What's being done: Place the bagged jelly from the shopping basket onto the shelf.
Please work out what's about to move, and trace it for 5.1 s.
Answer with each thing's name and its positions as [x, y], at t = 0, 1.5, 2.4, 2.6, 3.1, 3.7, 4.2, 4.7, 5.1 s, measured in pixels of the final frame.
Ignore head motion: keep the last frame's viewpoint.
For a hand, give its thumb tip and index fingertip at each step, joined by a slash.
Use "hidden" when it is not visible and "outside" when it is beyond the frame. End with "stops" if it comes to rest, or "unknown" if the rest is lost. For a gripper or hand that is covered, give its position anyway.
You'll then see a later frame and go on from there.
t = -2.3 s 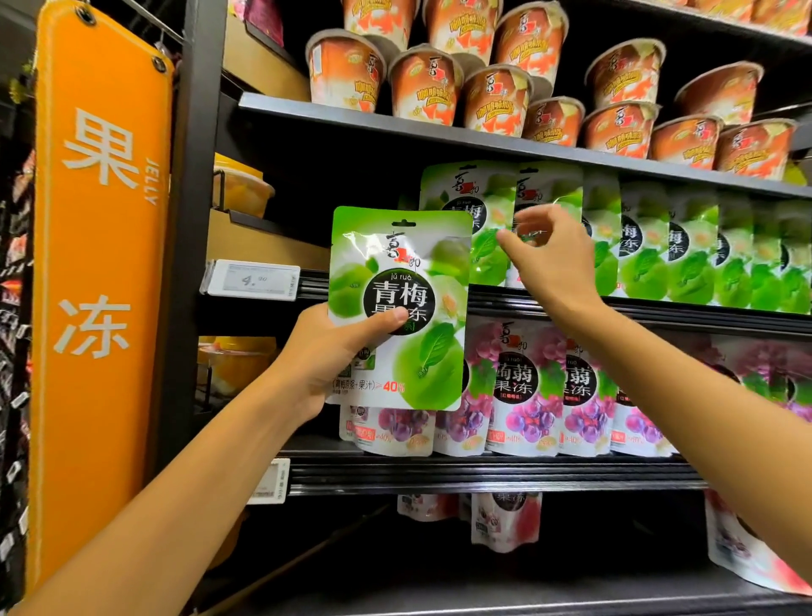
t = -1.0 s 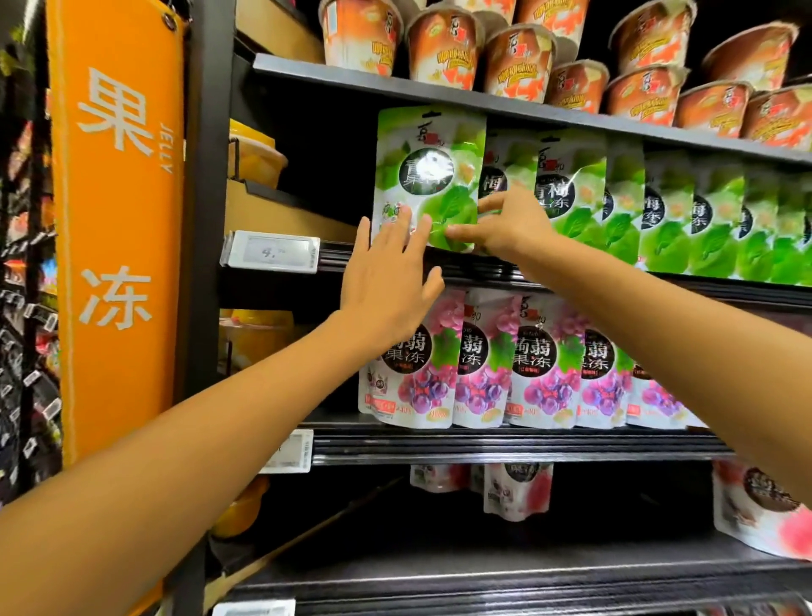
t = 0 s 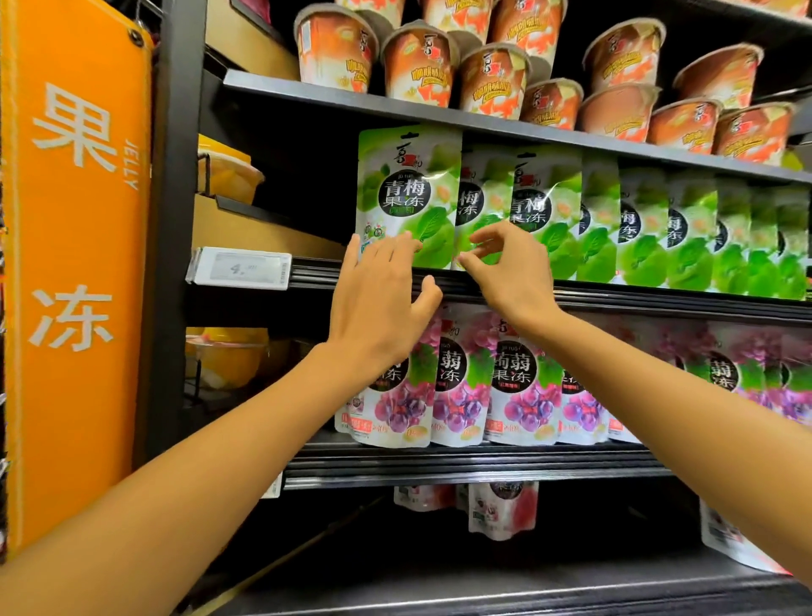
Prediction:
right hand: [460, 250]/[470, 239] outside outside outside outside outside outside outside outside

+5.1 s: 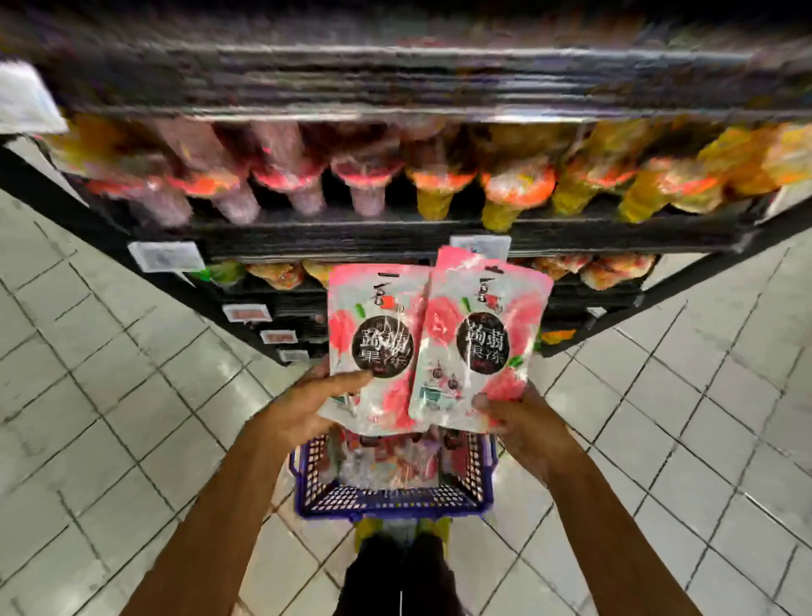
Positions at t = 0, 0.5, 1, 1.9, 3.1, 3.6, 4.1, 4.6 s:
pink peach jelly pouch: [480, 343] outside hidden hidden hidden hidden hidden hidden
pink peach jelly pouch: [377, 348] [302, 60] hidden hidden hidden outside hidden hidden
left hand: [376, 396]/[378, 365] [203, 249]/[328, 146] unknown
right hand: [475, 408]/[473, 384] [763, 262]/[715, 138] unknown

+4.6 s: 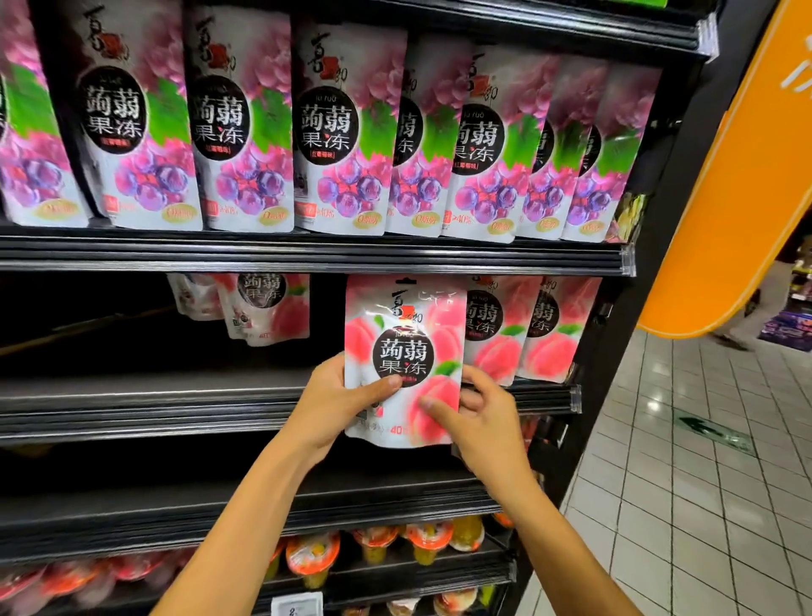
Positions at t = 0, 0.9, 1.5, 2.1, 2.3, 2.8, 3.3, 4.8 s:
pink peach jelly pouch: [403, 359] [410, 326] [418, 332] stops
red strawberry jelly pouch: hidden hidden hidden hidden hidden outside outside [158, 615]
left hand: [403, 379]/[392, 359] [406, 403]/[400, 352] [415, 405]/[405, 359] outside outside outside outside outside
right hand: [422, 400]/[433, 372] [454, 371]/[451, 353] [461, 372]/[464, 356] outside outside outside outside outside

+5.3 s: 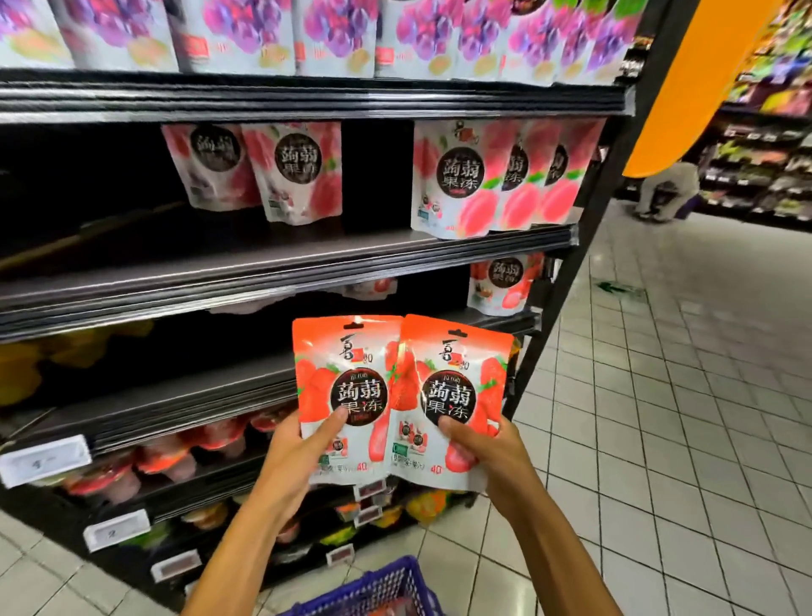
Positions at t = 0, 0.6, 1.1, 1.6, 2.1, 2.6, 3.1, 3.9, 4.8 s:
red strawberry jelly pouch: [449, 401] [505, 344] [487, 305] [480, 294] [475, 295] [469, 292] [484, 286] stops
red strawberry jelly pouch: [348, 399] [417, 357] [423, 358] [429, 357] [433, 354] [435, 351] [452, 332] [438, 301] [441, 294]
left hand: [345, 411]/[349, 405] [413, 362]/[411, 370] [419, 370]/[424, 372] [423, 369]/[427, 370] [426, 369]/[431, 369] [429, 366]/[432, 365] [443, 342]/[440, 344] [461, 356]/[440, 324] [474, 357]/[452, 327]
right hand: [437, 427]/[444, 407] [502, 361]/[507, 349] [484, 314]/[490, 303] [474, 305]/[488, 294] [486, 319]/[495, 304] [484, 317]/[491, 308] [469, 360]/[465, 335] [461, 335]/[460, 318] [460, 322]/[474, 323]

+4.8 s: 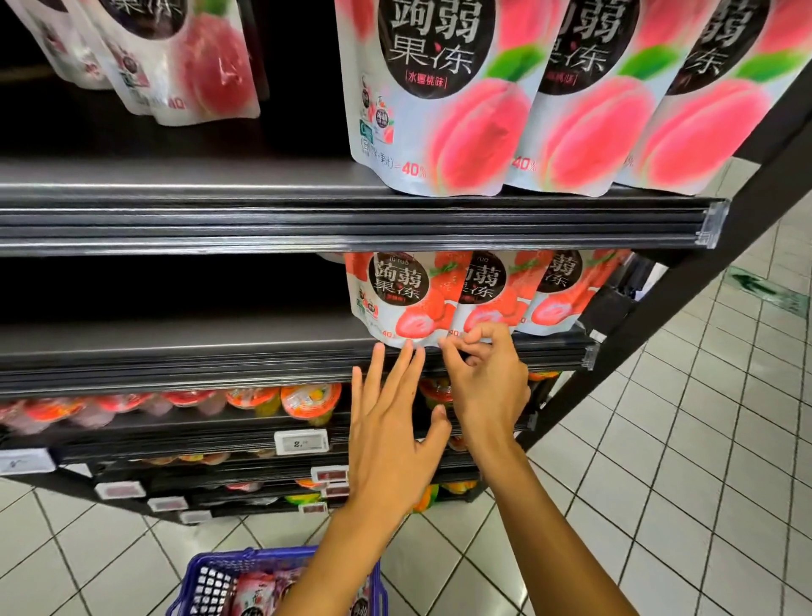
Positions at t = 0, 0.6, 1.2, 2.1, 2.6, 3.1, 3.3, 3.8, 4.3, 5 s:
pink peach jelly pouch: hidden outside outside outside [244, 606] [252, 610] [259, 609] [173, 566] outside outside
pink peach jelly pouch: [358, 608] [358, 608] [358, 608] [353, 608] [355, 602] [356, 596] [319, 594] [261, 565] [106, 505] [217, 272]
left hand: [438, 404]/[421, 342] [317, 482]/[324, 457] outside outside [253, 614]/outside outside outside/[256, 614] outside/[169, 567] outside outside
right hand: [445, 333]/[467, 340] [382, 430]/[392, 425] outside outside unknown

